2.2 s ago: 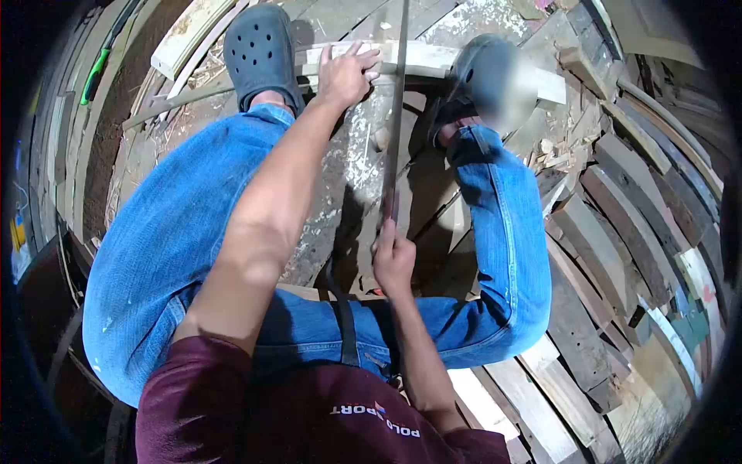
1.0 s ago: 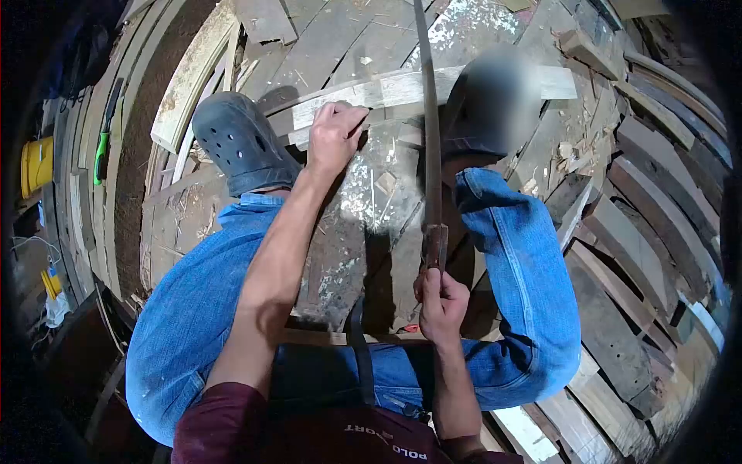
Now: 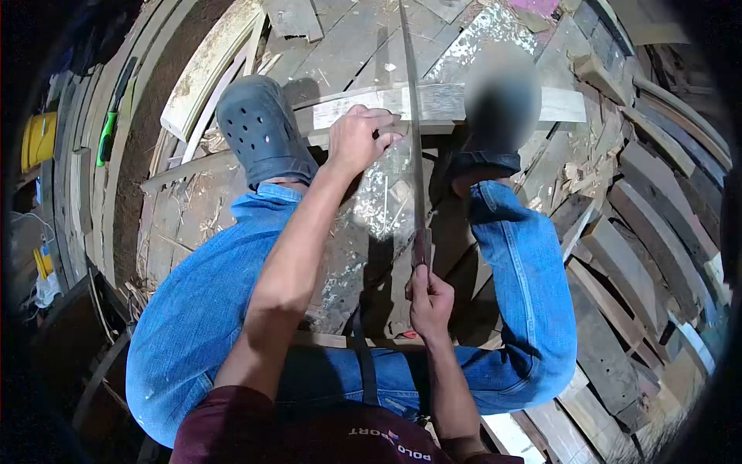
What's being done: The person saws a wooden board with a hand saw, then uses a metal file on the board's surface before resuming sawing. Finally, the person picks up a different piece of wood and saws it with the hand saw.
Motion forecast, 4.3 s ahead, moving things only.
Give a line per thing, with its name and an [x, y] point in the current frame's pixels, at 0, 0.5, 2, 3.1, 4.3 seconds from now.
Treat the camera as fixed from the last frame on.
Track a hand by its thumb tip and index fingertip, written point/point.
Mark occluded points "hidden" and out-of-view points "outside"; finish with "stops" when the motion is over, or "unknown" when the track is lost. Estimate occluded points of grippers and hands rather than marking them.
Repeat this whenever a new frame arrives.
hand saw: [417, 157] [421, 150] [405, 140] [407, 137] [407, 110]
long thin wooden strip: [334, 135] [334, 102] [322, 108] [335, 103] [337, 103]
left hand: [398, 139]/[394, 124] [394, 111]/[391, 97] [381, 118]/[382, 97] stops
right hand: [420, 268]/[410, 292] [422, 259]/[411, 284] [397, 234]/[391, 259] [394, 246]/[388, 269] [390, 233]/[386, 256]

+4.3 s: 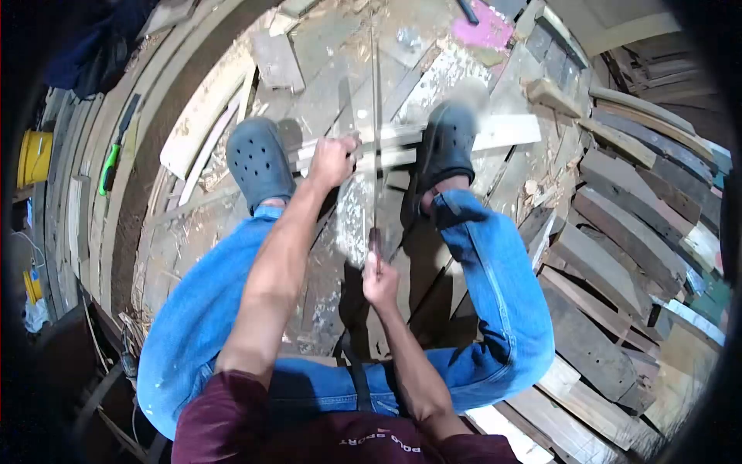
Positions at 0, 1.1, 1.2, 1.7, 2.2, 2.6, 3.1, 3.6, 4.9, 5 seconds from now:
hand saw: [377, 151] [377, 172] [377, 183] [377, 187] [378, 165] [377, 166] [377, 140] [385, 172] hidden hidden
long thin wooden strip: [319, 147] [314, 148] [312, 149] [311, 150] [309, 151] [309, 150] [313, 150] [302, 151] hidden hidden
right hand: [369, 256]/[367, 277] [374, 273]/[371, 293] [375, 281]/[372, 302] [374, 285]/[370, 302] [383, 252]/[380, 279] [377, 248]/[370, 277] [380, 220]/[378, 250] [396, 261]/[386, 278] [561, 428]/[548, 411] [555, 442]/[577, 418]

